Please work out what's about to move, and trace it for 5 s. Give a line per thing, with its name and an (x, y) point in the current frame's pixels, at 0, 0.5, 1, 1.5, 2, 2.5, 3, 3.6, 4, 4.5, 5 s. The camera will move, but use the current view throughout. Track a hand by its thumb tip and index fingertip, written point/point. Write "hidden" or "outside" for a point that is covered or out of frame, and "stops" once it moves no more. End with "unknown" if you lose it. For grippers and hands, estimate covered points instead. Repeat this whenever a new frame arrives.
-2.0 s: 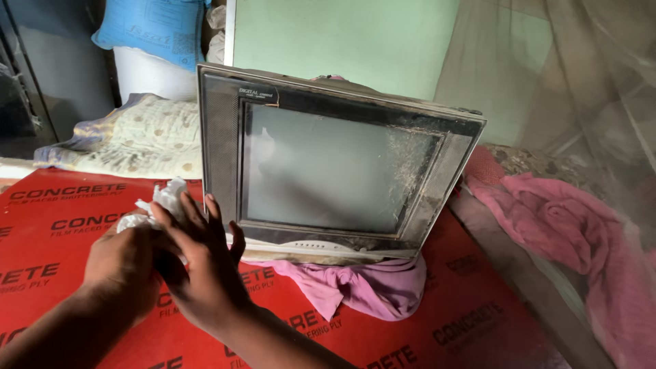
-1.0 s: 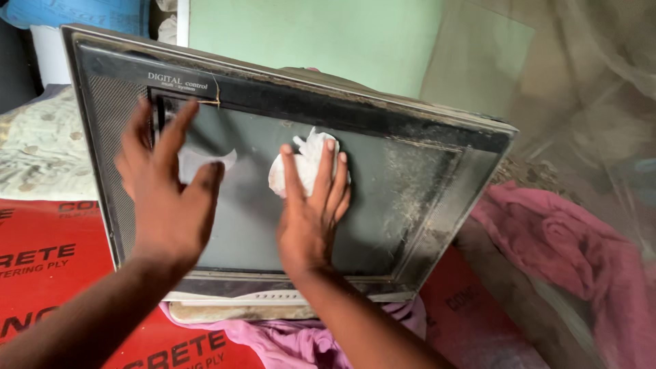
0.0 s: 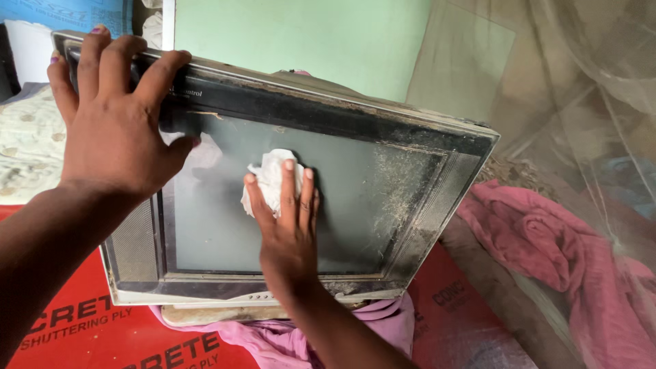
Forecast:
crumpled white tissue: (277, 182) (390, 182) (296, 164) (376, 160) (276, 148) (207, 142) (179, 169) (178, 171) (166, 154) (172, 167) (176, 192)
left hand: (192, 143)/(181, 57) (185, 155)/(178, 57) (186, 159)/(176, 59) (185, 159)/(177, 61) (179, 161)/(171, 65) (152, 138)/(174, 65) (147, 142)/(170, 65) (166, 221)/(165, 171) (162, 189)/(148, 149) (181, 203)/(152, 160) (170, 212)/(163, 191)
right hand: (290, 229)/(251, 178) (369, 194)/(405, 166) (312, 196)/(288, 153) (352, 182)/(376, 142) (245, 184)/(253, 134) (215, 221)/(173, 144) (203, 214)/(147, 185) (199, 197)/(173, 160) (197, 180)/(171, 149) (206, 186)/(174, 162) (200, 207)/(179, 187)

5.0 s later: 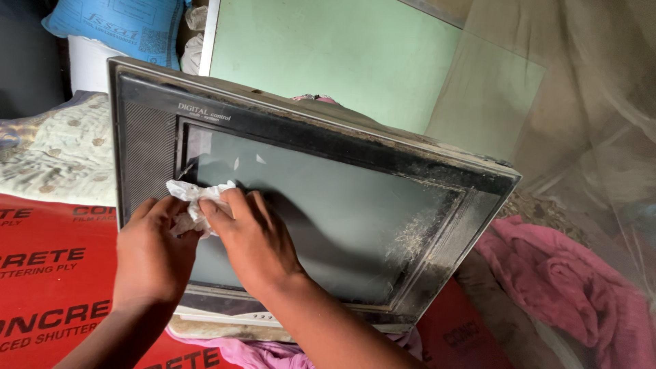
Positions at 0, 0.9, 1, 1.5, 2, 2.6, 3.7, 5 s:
crumpled white tissue: (199, 205) (196, 165) (195, 166) (236, 191) (253, 193) (264, 195) (228, 152) (273, 215)
left hand: (192, 224)/(187, 204) (184, 197)/(181, 161) (186, 198)/(182, 164) (218, 215)/(229, 189) (247, 217)/(245, 188) (249, 221)/(252, 191) (219, 188)/(213, 159) (260, 231)/(268, 208)
right hand: (219, 221)/(202, 201) (224, 195)/(206, 158) (226, 192)/(207, 159) (268, 212)/(246, 192) (274, 216)/(263, 192) (283, 224)/(271, 192) (263, 178)/(243, 159) (299, 226)/(287, 218)

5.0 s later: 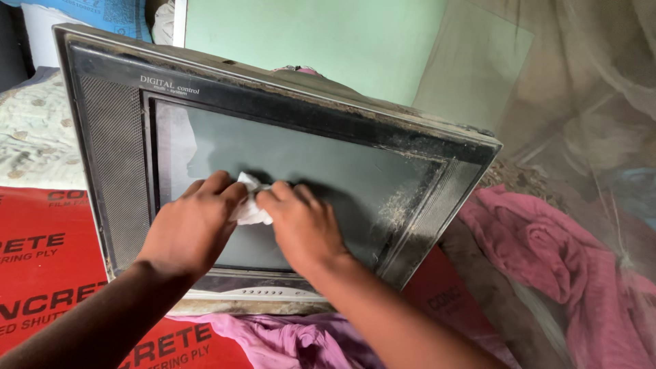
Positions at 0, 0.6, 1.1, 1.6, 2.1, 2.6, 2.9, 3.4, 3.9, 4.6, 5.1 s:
crumpled white tissue: (249, 200) (283, 169) (312, 157) (310, 178) (237, 145) (187, 174) (191, 181) (250, 160) (302, 159) (376, 175) (390, 193)
left hand: (236, 218)/(243, 193) (262, 191)/(265, 166) (295, 185)/(305, 151) (290, 198)/(295, 169) (227, 170)/(221, 129) (173, 193)/(172, 164) (174, 191)/(179, 170) (243, 184)/(246, 147) (284, 179)/(299, 144) (351, 191)/(369, 163) (365, 197)/(379, 183)
right hand: (277, 210)/(264, 203) (297, 197)/(298, 169) (328, 176)/(323, 159) (323, 188)/(315, 174) (258, 149)/(244, 131) (203, 189)/(202, 177) (209, 198)/(203, 184) (277, 173)/(266, 160) (329, 174)/(315, 158) (404, 188)/(387, 173) (412, 205)/(402, 194)

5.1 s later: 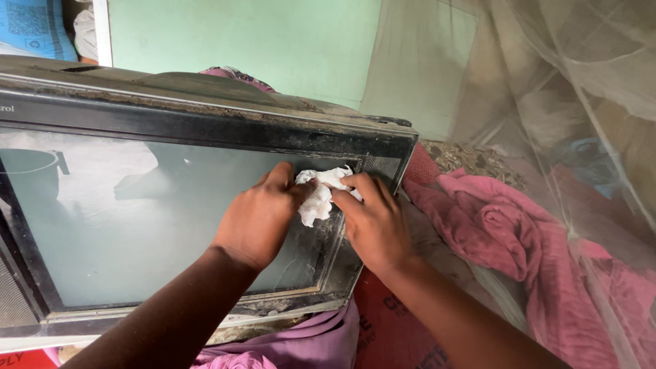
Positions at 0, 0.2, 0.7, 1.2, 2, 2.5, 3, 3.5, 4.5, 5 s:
crumpled white tissue: (322, 194) (321, 199) (321, 207) (312, 203) (306, 224) (296, 241) (296, 243) (293, 253) (266, 281) (198, 289)
left hand: (294, 201)/(310, 184) (295, 206)/(309, 191) (297, 214)/(312, 199) (301, 239)/(302, 196) (284, 241)/(294, 222) (272, 257)/(284, 237) (275, 262)/(287, 242) (269, 277)/(281, 256) (237, 306)/(254, 283) (178, 325)/(192, 291)
right hand: (349, 205)/(335, 193) (349, 210)/(336, 198) (347, 215)/(337, 206) (315, 233)/(321, 209) (309, 242)/(310, 233) (297, 258)/(299, 247) (298, 260)/(300, 258) (295, 273)/(297, 269) (263, 300)/(265, 283) (214, 308)/(206, 296)

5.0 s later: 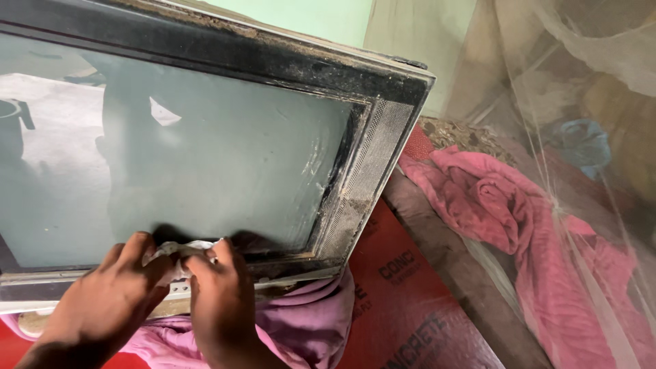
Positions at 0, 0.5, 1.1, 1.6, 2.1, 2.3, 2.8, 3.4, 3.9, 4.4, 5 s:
crumpled white tissue: (182, 256) (236, 255) (309, 194) (314, 153) (298, 217) (292, 235) (283, 252) (207, 163) (205, 243) (228, 236) (318, 147)
left hand: (160, 294)/(176, 260) (205, 286)/(236, 249) (293, 223)/(294, 191) (291, 192)/(303, 153) (269, 254)/(283, 228) (264, 261)/(276, 229) (252, 275)/(270, 249) (202, 192)/(192, 148) (188, 261)/(197, 227) (214, 259)/(220, 221) (293, 173)/(303, 140)
right hand: (200, 274)/(191, 262) (256, 267)/(246, 259) (321, 205)/(316, 189) (317, 187)/(322, 153) (308, 238)/(304, 211) (304, 257)/(301, 234) (291, 267)/(286, 248) (236, 171)/(222, 147) (229, 248)/(223, 236) (249, 239)/(248, 234) (334, 162)/(330, 136)

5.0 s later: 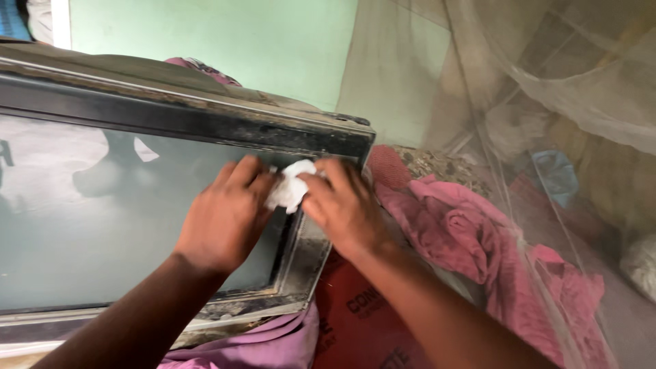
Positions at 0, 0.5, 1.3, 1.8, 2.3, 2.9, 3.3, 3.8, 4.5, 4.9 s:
crumpled white tissue: (291, 184) (311, 196) (277, 145) (228, 133) (247, 118) (236, 116) (211, 111) (173, 107) (124, 98) (93, 93)
left hand: (267, 209)/(277, 178) (283, 213)/(298, 193) (230, 162)/(256, 128) (172, 146)/(204, 113) (211, 125)/(222, 92) (218, 131)/(212, 93) (184, 123)/(189, 86) (122, 114)/(142, 74) (80, 115)/(96, 65) (58, 112)/(68, 57)
right hand: (308, 197)/(303, 174) (325, 207)/(323, 186) (287, 172)/(288, 119) (257, 150)/(244, 111) (262, 142)/(262, 121) (252, 139)/(251, 124) (225, 133)/(225, 119) (191, 135)/(190, 119) (151, 117)/(140, 85) (125, 115)/(116, 87)

